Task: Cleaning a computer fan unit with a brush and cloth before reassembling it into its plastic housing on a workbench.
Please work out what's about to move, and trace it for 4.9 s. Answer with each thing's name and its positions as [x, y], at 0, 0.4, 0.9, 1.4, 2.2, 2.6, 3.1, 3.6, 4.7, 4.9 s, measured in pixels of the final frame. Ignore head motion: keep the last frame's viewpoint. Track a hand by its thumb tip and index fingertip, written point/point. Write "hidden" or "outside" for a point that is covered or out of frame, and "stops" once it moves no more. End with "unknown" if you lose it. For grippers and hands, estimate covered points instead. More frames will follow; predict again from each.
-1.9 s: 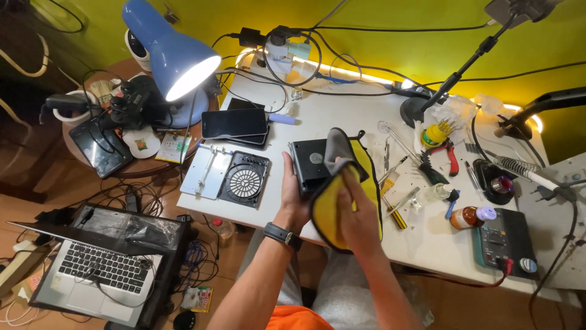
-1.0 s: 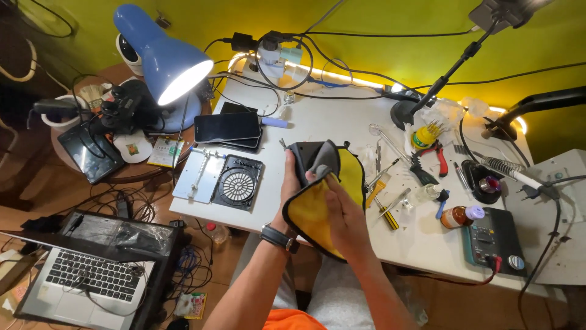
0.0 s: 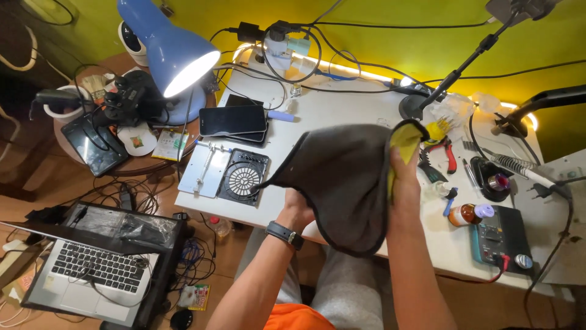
black fan unit with cable: [310, 164] [306, 164] [310, 149] [319, 156] [332, 165] [340, 168] [339, 181] [335, 150] [351, 144] [366, 141]
yellow and gray microfiber cloth: [346, 183] [433, 170] [328, 191] [335, 181] [360, 194] [367, 186] [372, 179] [358, 185] [364, 188] [369, 191]
left hand: [303, 151]/[332, 155] [275, 146]/[315, 138] [300, 138]/[333, 138] [318, 151]/[345, 165] [322, 144]/[335, 156] [341, 152]/[340, 162] [343, 158]/[349, 166] [330, 148]/[342, 161] [350, 151]/[341, 146] [359, 165]/[355, 148]
right hand: [391, 146]/[417, 134] [480, 156]/[527, 157] [315, 179]/[320, 150] [346, 153]/[353, 125] [380, 173]/[381, 159] [392, 178]/[382, 162] [388, 160]/[390, 146] [372, 176]/[369, 153] [366, 190]/[375, 169] [375, 177]/[384, 159]

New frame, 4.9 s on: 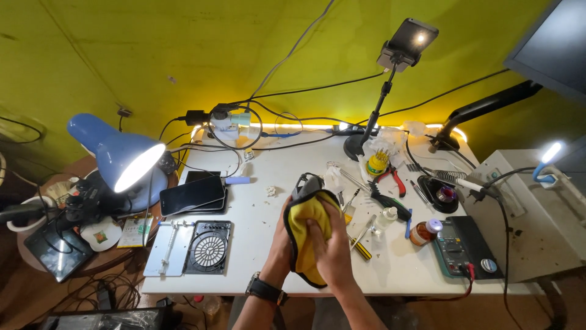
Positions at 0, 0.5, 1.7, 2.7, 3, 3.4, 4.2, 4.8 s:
black fan unit with cable: [304, 188] [290, 194] [299, 210] [280, 202] [292, 203] [303, 210] [290, 201] [297, 206]
yellow and gray microfiber cloth: [311, 234] [313, 231] [327, 222] [327, 241] [328, 260] [320, 247] [309, 242] [321, 240]
left hand: [300, 211]/[299, 195] [278, 186]/[291, 184] [278, 192]/[289, 194] [261, 183]/[270, 184] [275, 184]/[280, 185] [308, 204]/[304, 197] [295, 193]/[284, 186] [299, 199]/[286, 192]
right hand: [312, 220]/[319, 202] [327, 229]/[328, 215] [357, 199]/[334, 193] [346, 207]/[342, 212] [321, 204]/[321, 195] [328, 192]/[330, 177] [299, 223]/[318, 201] [343, 203]/[335, 189]

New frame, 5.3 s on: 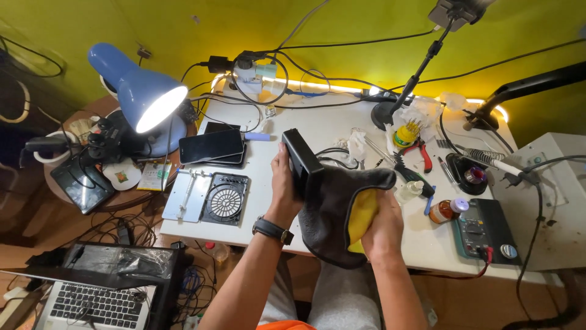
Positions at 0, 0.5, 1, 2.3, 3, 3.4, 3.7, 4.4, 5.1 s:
black fan unit with cable: [302, 163] [309, 176] [317, 174] [302, 176] [300, 176] [304, 172] [303, 171] [303, 172] [296, 169]
yellow and gray microfiber cloth: [343, 211] [342, 219] [325, 222] [337, 225] [319, 228] [319, 229] [319, 234] [328, 240] [321, 225]
left hand: [280, 141]/[290, 151] [295, 156]/[301, 165] [302, 166]/[305, 170] [284, 178]/[280, 172] [285, 174]/[283, 168] [288, 164]/[287, 155] [286, 166]/[287, 156] [284, 168]/[285, 162] [276, 161]/[283, 155]
right hand: [380, 190]/[376, 177] [377, 194]/[376, 182] [346, 183]/[348, 162] [374, 204]/[371, 195] [329, 199]/[332, 185] [318, 198]/[316, 191] [317, 196]/[317, 193] [305, 200]/[302, 195] [331, 192]/[327, 186]

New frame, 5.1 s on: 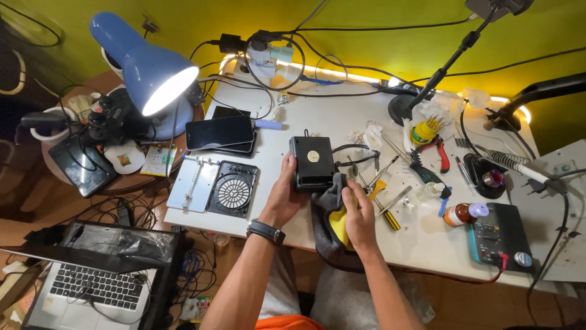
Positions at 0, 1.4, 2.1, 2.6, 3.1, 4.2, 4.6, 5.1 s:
black fan unit with cable: [312, 162] [310, 167] [315, 158] [310, 166] [307, 171] [336, 168] [334, 170] [328, 173]
yellow and gray microfiber cloth: [335, 223] [330, 240] [341, 226] [331, 235] [339, 225] [357, 232] stops
left hand: [293, 153]/[298, 146] [310, 168]/[298, 155] [298, 159]/[304, 147] [288, 161]/[301, 149] [299, 162]/[312, 156] [330, 159]/[335, 163] [326, 149]/[335, 186] [328, 155]/[331, 177]
right hand: [348, 189]/[343, 181] [316, 199]/[306, 193] [344, 188]/[341, 173] [344, 199]/[338, 182] [345, 194]/[342, 175] [360, 184]/[358, 161] [358, 183]/[349, 160] [361, 188]/[350, 169]

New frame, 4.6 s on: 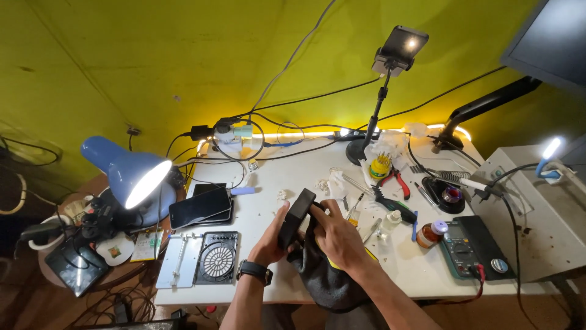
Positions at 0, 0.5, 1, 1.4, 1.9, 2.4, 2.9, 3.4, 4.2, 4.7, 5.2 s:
black fan unit with cable: [298, 217] [295, 221] [294, 218] [292, 217] [274, 219] [304, 233] [312, 221] [305, 229] [305, 223] [306, 221] [300, 218]
yellow and gray microfiber cloth: [325, 270] [325, 272] [323, 271] [323, 274] [330, 270] [329, 277] [327, 275] [320, 280] stops
left hand: [286, 201]/[302, 231] [291, 206]/[300, 224] [291, 213]/[297, 230] [293, 210]/[298, 229] [288, 223]/[295, 231] [301, 245]/[295, 254] [285, 219]/[294, 221] [282, 223]/[290, 239] [294, 230]/[287, 217] [286, 224]/[282, 221] [299, 234]/[279, 212]
right hand: [319, 225]/[305, 207] [320, 228]/[308, 214] [310, 229]/[293, 218] [303, 231]/[287, 221] [325, 226]/[320, 212] [312, 235]/[320, 207] [320, 229]/[339, 204] [318, 228]/[332, 212] stops

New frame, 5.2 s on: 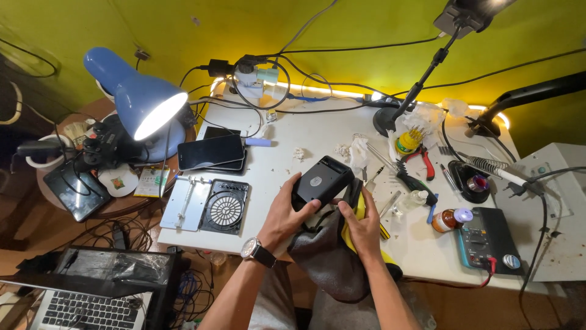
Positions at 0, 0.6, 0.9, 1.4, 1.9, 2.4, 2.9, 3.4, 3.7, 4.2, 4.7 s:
black fan unit with cable: [322, 182] [331, 188] [337, 192] [346, 184] [338, 199] [319, 191] [331, 187] [313, 186] [317, 189] [305, 186] [293, 186]
yellow and gray microfiber cloth: [335, 248] [336, 250] [338, 251] [346, 250] [351, 264] [335, 262] [325, 258] [359, 245] [364, 269] [437, 236] [369, 233]
left hand: [321, 200]/[299, 172] [331, 219]/[304, 170] [324, 212]/[308, 175] [307, 197]/[297, 160] [330, 202]/[328, 183] [303, 167]/[298, 172] [317, 200]/[313, 178] [306, 202]/[302, 180] [311, 204]/[306, 183] [293, 196]/[294, 199] [281, 198]/[287, 198]
right hand: [341, 200]/[358, 184] [355, 196]/[363, 184] [349, 200]/[360, 188] [364, 195]/[385, 175] [378, 194]/[372, 185] [343, 211]/[355, 196] [354, 211]/[359, 203] [375, 208]/[397, 181] [348, 240]/[366, 214] [474, 193]/[458, 184] [353, 218]/[361, 199]

